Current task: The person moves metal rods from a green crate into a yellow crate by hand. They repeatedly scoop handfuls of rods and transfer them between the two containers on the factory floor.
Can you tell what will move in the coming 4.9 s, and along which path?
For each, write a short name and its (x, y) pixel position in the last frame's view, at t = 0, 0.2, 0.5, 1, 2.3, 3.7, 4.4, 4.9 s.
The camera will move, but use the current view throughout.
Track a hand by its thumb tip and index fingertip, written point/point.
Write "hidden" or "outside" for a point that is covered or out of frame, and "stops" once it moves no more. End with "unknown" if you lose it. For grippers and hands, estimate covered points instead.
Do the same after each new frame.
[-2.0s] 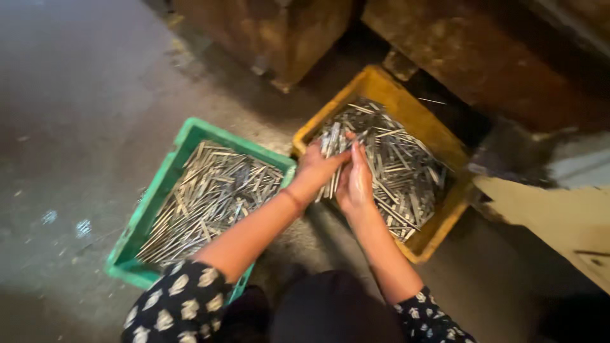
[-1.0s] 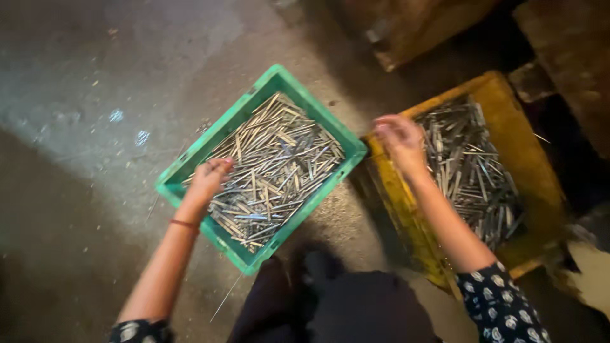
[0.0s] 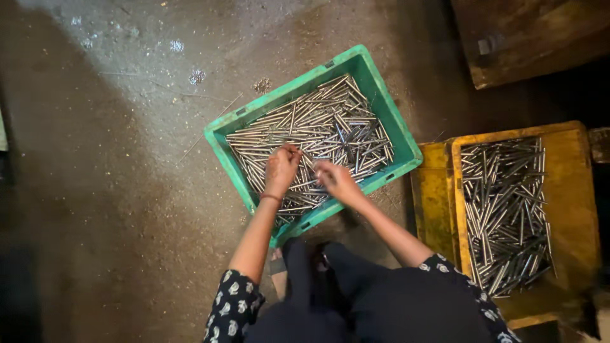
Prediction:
bunch of metal rods: hidden hidden hidden hidden (290, 160) (280, 175) (300, 197) (278, 197)
left hand: (303, 151)/(296, 151) (306, 161)/(297, 160) (292, 168)/(290, 165) (297, 156)/(295, 160) (301, 141)/(299, 146) (273, 146)/(282, 157) (296, 168)/(304, 177) (262, 161)/(268, 180)
right hand: (315, 173)/(309, 168) (316, 151)/(316, 147) (308, 157)/(315, 157) (342, 129)/(337, 122) (336, 159)/(333, 155) (337, 157)/(342, 161) (324, 188)/(324, 184) (319, 177)/(317, 176)

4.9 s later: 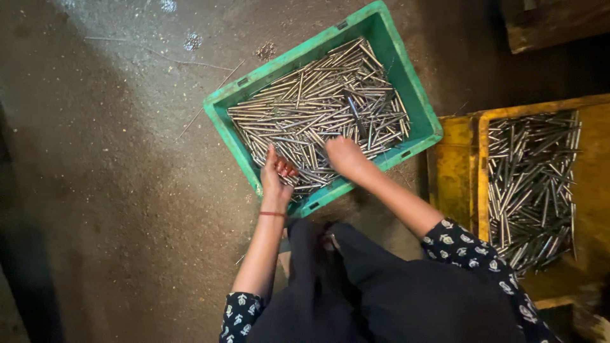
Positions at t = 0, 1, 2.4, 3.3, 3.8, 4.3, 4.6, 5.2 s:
bunch of metal rods: (284, 173) (241, 181) (258, 176) (283, 175) (302, 171) (294, 169) (289, 168) (272, 167)
left hand: (267, 135)/(274, 155) (225, 158)/(231, 157) (243, 157)/(250, 157) (272, 153)/(278, 154) (307, 155)/(316, 152) (287, 150)/(287, 139) (289, 153)/(285, 136) (275, 150)/(268, 134)
right hand: (328, 151)/(325, 150) (287, 146)/(287, 152) (334, 110)/(324, 122) (338, 168)/(336, 168) (308, 179)/(308, 181) (308, 162)/(304, 154) (313, 165)/(305, 158) (331, 167)/(337, 160)

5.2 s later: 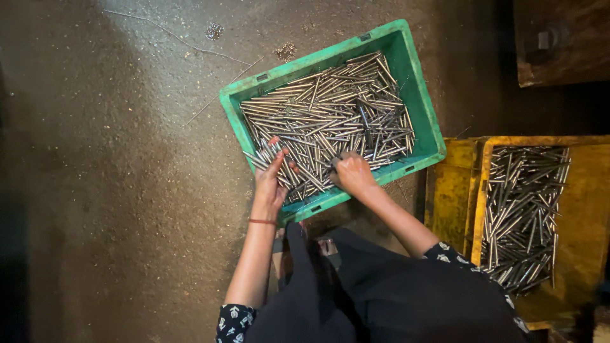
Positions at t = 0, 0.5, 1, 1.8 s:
bunch of metal rods: (276, 167) (277, 168) (292, 176) (301, 187)
left hand: (282, 150)/(276, 134) (280, 150)/(275, 136) (293, 163)/(292, 153) (313, 173)/(307, 168)
right hand: (331, 174)/(338, 168) (346, 153)/(349, 153) (327, 164)/(323, 159) (277, 112)/(275, 108)

